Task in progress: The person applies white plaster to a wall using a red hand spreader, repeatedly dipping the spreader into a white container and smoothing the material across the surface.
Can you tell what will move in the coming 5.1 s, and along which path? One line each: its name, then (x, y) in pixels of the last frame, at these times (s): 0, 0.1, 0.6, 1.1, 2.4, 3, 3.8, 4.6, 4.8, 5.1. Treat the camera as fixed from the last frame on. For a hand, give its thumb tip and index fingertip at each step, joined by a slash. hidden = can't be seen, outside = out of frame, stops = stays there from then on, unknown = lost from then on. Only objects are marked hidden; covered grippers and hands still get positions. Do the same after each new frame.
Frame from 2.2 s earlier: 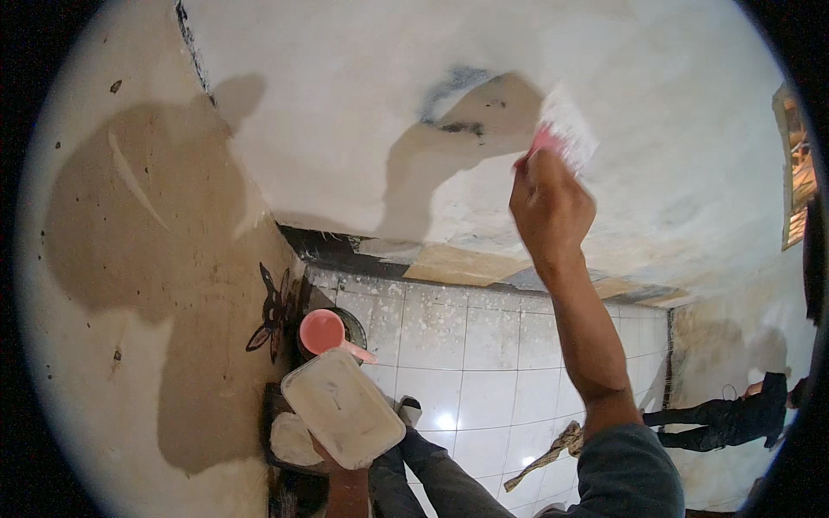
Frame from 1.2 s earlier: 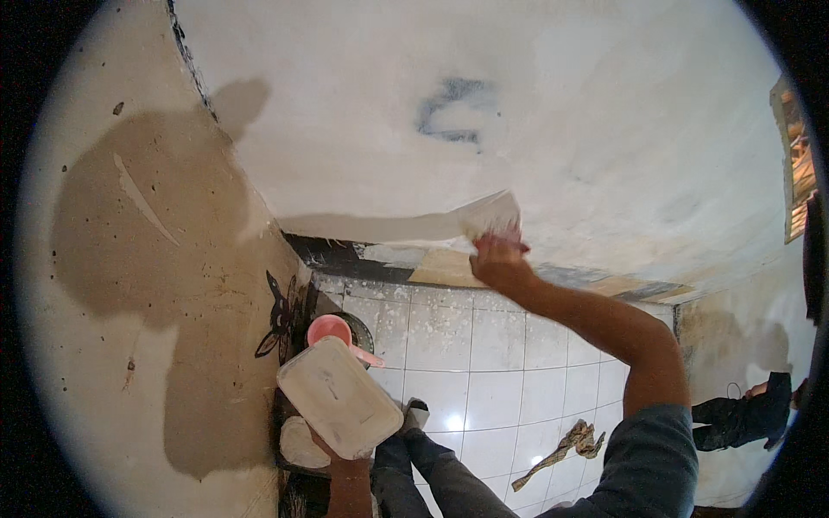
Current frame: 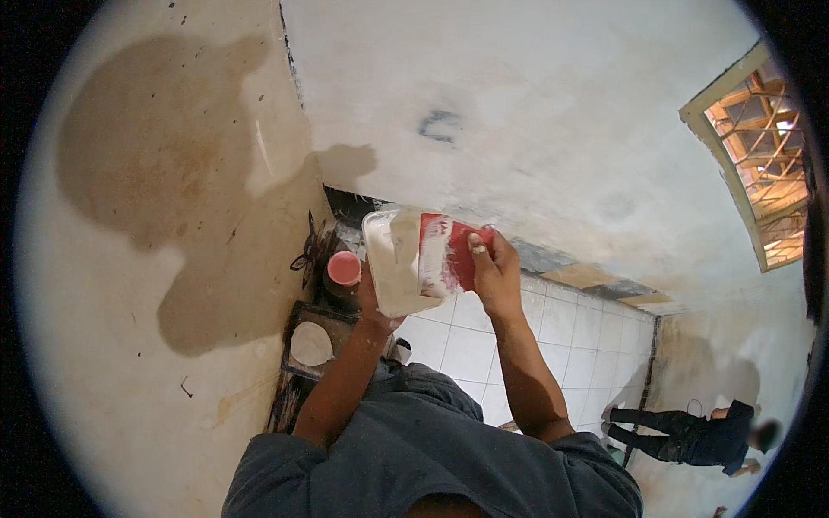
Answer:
red hand spreader: (449, 255) (444, 259) (420, 258) (434, 222) (441, 171) (437, 135) (403, 146) (427, 151) (451, 148) (470, 155)
white rectangular plaster container: (402, 262) (406, 260) (417, 261) (393, 227) (321, 247) (307, 265) (300, 291) (305, 292) (314, 294) (325, 310)
left hand: (361, 256)/(396, 237) (372, 253)/(404, 238) (386, 243)/(415, 235) (362, 224)/(392, 208) (286, 248)/(318, 221) (277, 269)/(298, 249) (273, 294)/(290, 276) (283, 300)/(297, 283) (312, 301)/(309, 283) (335, 306)/(327, 290)
right hand: (476, 234)/(471, 241) (467, 234)/(469, 240) (439, 237)/(437, 239) (456, 222)/(449, 219) (451, 176)/(450, 172) (438, 139)/(444, 141) (386, 162)/(390, 164) (408, 168)/(416, 163) (427, 171)/(431, 166) (463, 181)/(460, 171)

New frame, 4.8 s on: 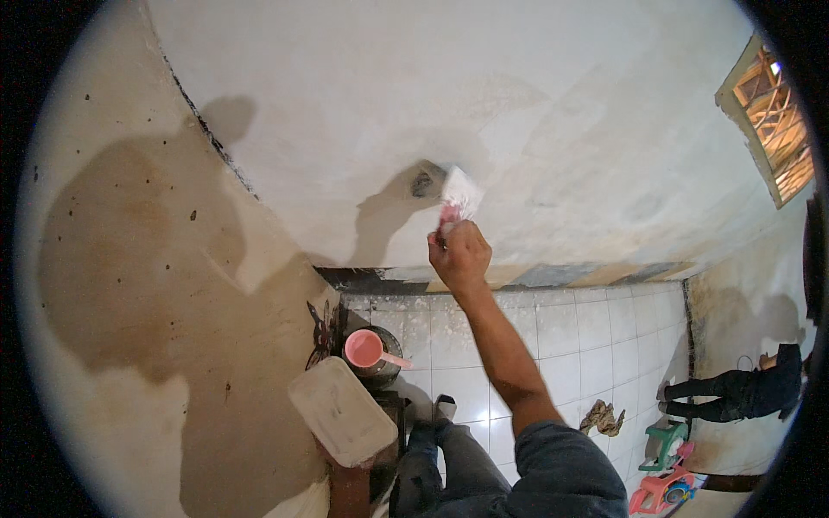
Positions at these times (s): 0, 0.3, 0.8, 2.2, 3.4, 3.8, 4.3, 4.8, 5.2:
red hand spreader: (457, 201) (479, 199) (445, 169) (532, 160) (462, 214) (452, 220) (550, 169) (370, 194) (403, 186)
white rectangular plaster container: (342, 412) (359, 414) hidden (390, 415) (383, 430) (381, 432) (389, 425) stops
left hand: (342, 418)/(333, 402) (367, 405)/(353, 394) unknown
right hand: (435, 237)/(439, 232) (478, 233)/(473, 223) (477, 192)/(468, 192) (552, 190)/(544, 192) (456, 236)/(451, 229) (459, 261)/(452, 257) (554, 202)/(544, 197) (395, 229)/(382, 229) (423, 216)/(411, 211)

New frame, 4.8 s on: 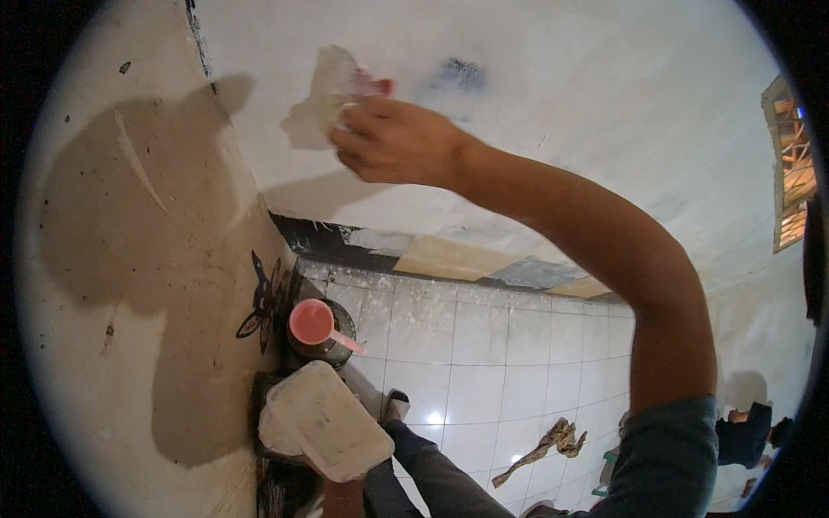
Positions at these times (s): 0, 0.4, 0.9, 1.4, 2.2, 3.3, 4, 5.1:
red hand spreader: (355, 98) (398, 105) (584, 84) (475, 96) (461, 196) (510, 115) (472, 140) (525, 58)
white rectangular plaster container: (329, 422) (331, 422) (333, 421) (336, 424) (304, 412) (241, 366) (237, 365) (225, 375)
right hand: (377, 152)/(360, 147) (416, 149)/(401, 139) (576, 127)/(570, 102) (472, 144)/(468, 127) (452, 210)/(459, 209) (522, 140)/(510, 140) (465, 140)/(466, 141) (536, 85)/(529, 79)

